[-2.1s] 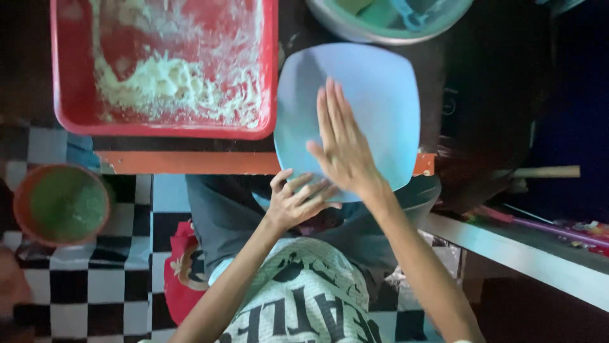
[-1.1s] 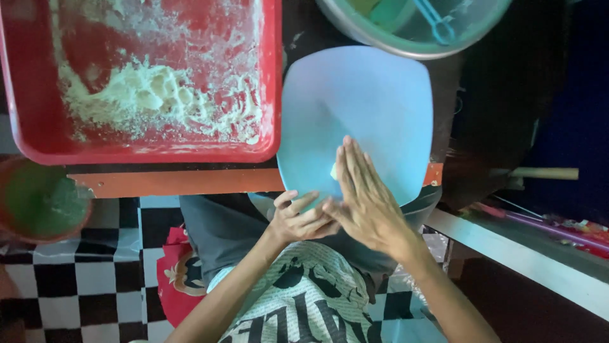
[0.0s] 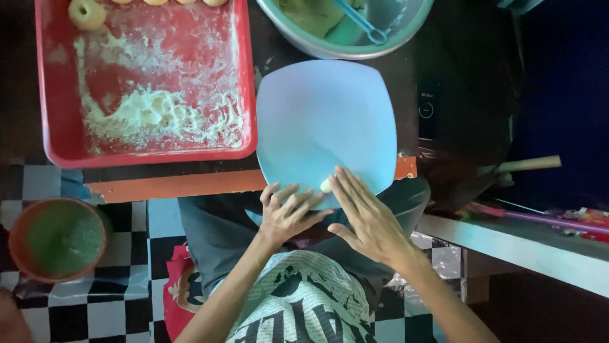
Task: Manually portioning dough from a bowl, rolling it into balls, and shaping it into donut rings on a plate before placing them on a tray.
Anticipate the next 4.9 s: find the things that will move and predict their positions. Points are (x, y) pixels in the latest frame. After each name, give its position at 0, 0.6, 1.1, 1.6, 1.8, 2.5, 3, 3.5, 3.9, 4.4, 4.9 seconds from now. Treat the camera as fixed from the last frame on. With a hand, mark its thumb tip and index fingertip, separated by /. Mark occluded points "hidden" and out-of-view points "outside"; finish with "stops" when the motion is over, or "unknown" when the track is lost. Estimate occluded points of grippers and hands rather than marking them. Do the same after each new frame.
small pale yellow dough piece: (333, 182) (324, 163) (326, 168) (328, 173) (338, 183) (326, 168) (329, 170) (333, 173) (335, 175) (317, 153) (316, 136)
left hand: (328, 211)/(323, 196) (319, 203)/(317, 195) (335, 208)/(312, 193) (326, 208)/(313, 196) (333, 211)/(315, 197) (321, 212)/(315, 200) (329, 208)/(316, 191) (325, 207)/(315, 196) (325, 212)/(316, 198) (322, 208)/(312, 205) (333, 208)/(311, 189)
right hand: (325, 228)/(326, 179) (303, 194)/(315, 147) (263, 116)/(272, 61) (311, 204)/(312, 153) (330, 230)/(330, 183) (305, 206)/(309, 156) (264, 129)/(270, 74) (286, 165)/(290, 118) (314, 219)/(321, 171) (291, 173)/(302, 126) (251, 98)/(261, 42)

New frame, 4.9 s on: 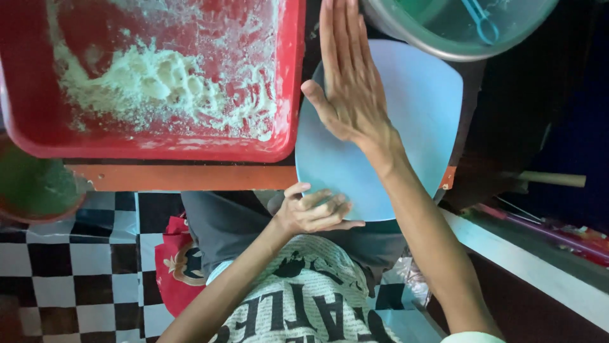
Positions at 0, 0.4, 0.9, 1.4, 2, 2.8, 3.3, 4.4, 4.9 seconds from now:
small pale yellow dough piece: (372, 151) (376, 135) (382, 192) (380, 192) (369, 167) (368, 134) (384, 184) (378, 157) (373, 117)
left hand: (367, 223)/(348, 204) (367, 220)/(347, 208) (353, 219)/(350, 205) (358, 221)/(355, 206) (346, 225)/(346, 216) (366, 220)/(344, 207) (353, 220)/(343, 206) (341, 226)/(339, 217) (367, 221)/(345, 205)
right hand: (303, 94)/(327, 10) (316, 149)/(348, 66) (348, 246)/(364, 180) (338, 256)/(366, 193) (330, 209)/(359, 146) (314, 130)/(338, 48) (343, 228)/(357, 165) (332, 194)/(351, 126) (307, 115)/(325, 32)

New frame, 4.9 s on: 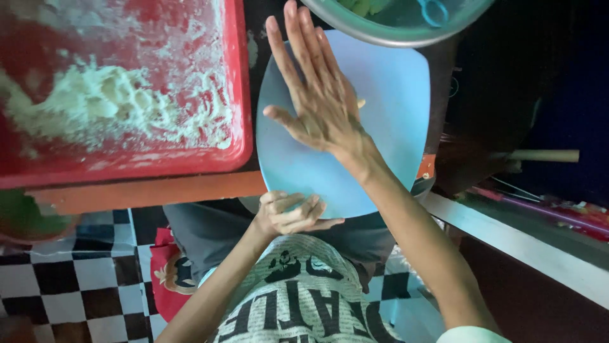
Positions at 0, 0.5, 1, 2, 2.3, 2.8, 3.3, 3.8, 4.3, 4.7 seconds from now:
small pale yellow dough piece: (331, 114) (344, 170) (352, 203) (323, 127) (325, 129) (341, 181) (345, 197) (327, 155) (317, 117) (329, 154)
left hand: (345, 219)/(319, 206) (330, 216)/(315, 203) (335, 223)/(323, 208) (342, 218)/(314, 206) (342, 219)/(310, 206) (326, 222)/(306, 207) (333, 221)/(310, 206) (329, 216)/(314, 204) (343, 214)/(310, 204) (331, 217)/(301, 212)
right hand: (261, 120)/(270, 31) (302, 207)/(311, 137) (321, 267)/(329, 204) (264, 137)/(271, 49) (261, 136)/(281, 40) (303, 225)/(312, 150) (320, 259)/(320, 193) (283, 178)/(293, 110) (258, 109)/(258, 24) (284, 172)/(295, 96)

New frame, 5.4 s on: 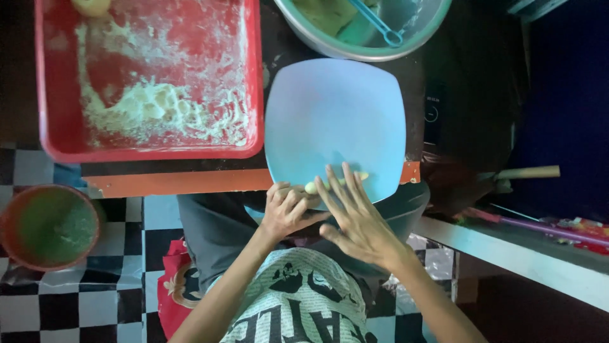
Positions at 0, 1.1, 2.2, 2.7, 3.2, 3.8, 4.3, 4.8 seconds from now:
small pale yellow dough piece: (337, 182) (320, 129) (334, 175) (318, 190) (329, 209) (328, 206) (332, 203) (311, 202)
left hand: (326, 209)/(305, 205) (336, 211)/(311, 200) (327, 190)/(325, 184) (318, 207)/(311, 175) (318, 222)/(324, 194) (318, 226)/(314, 197) (323, 220)/(315, 196) (311, 215)/(309, 189)
right hand: (313, 232)/(314, 180) (271, 126)/(284, 64) (337, 187)/(343, 187) (330, 221)/(324, 205) (332, 221)/(326, 191) (340, 222)/(327, 187) (331, 211)/(333, 186) (322, 231)/(324, 201)

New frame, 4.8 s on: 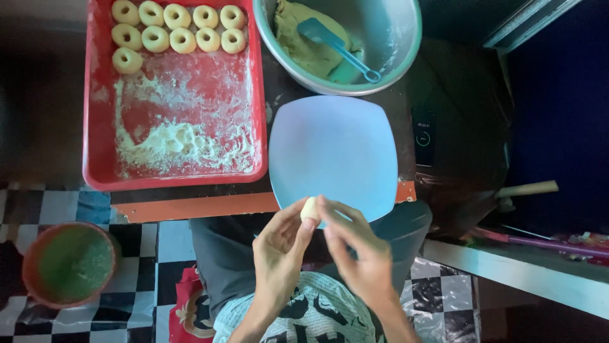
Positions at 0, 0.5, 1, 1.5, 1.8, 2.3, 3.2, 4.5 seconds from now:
small pale yellow dough piece: (311, 211) (320, 235) (319, 228) (313, 228) (320, 227) (318, 230) (324, 234) (331, 239)
left hand: (312, 222)/(310, 201) (318, 247)/(322, 212) (316, 236)/(307, 218) (304, 237)/(297, 221) (317, 242)/(304, 215) (309, 245)/(312, 240) (322, 244)/(315, 213) (316, 249)/(320, 229)
right hand: (322, 235)/(321, 207) (327, 251)/(328, 228) (324, 238)/(334, 236) (325, 241)/(328, 237) (329, 237)/(341, 220) (324, 241)/(330, 235) (344, 243)/(343, 209) (336, 253)/(335, 235)

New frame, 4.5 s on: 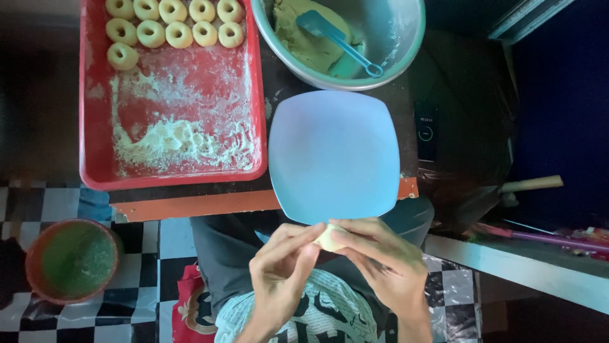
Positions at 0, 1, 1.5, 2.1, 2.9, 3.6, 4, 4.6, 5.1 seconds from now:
small pale yellow dough piece: (331, 238) (329, 247) (330, 245) (340, 247) (332, 249) (343, 237) (330, 218) (327, 241) (335, 251)
left hand: (317, 249)/(320, 229) (318, 248)/(318, 236) (317, 249)/(325, 229) (330, 260)/(326, 236) (323, 254)/(331, 233) (332, 256)/(327, 236) (323, 247)/(317, 219) (316, 247)/(316, 223) (329, 263)/(320, 244)
right hand: (336, 253)/(335, 235) (338, 265)/(332, 244) (342, 259)/(335, 228) (349, 265)/(350, 228) (344, 260)/(341, 237) (347, 243)/(348, 229) (331, 234)/(338, 213) (330, 256)/(334, 235) (335, 260)/(347, 254)

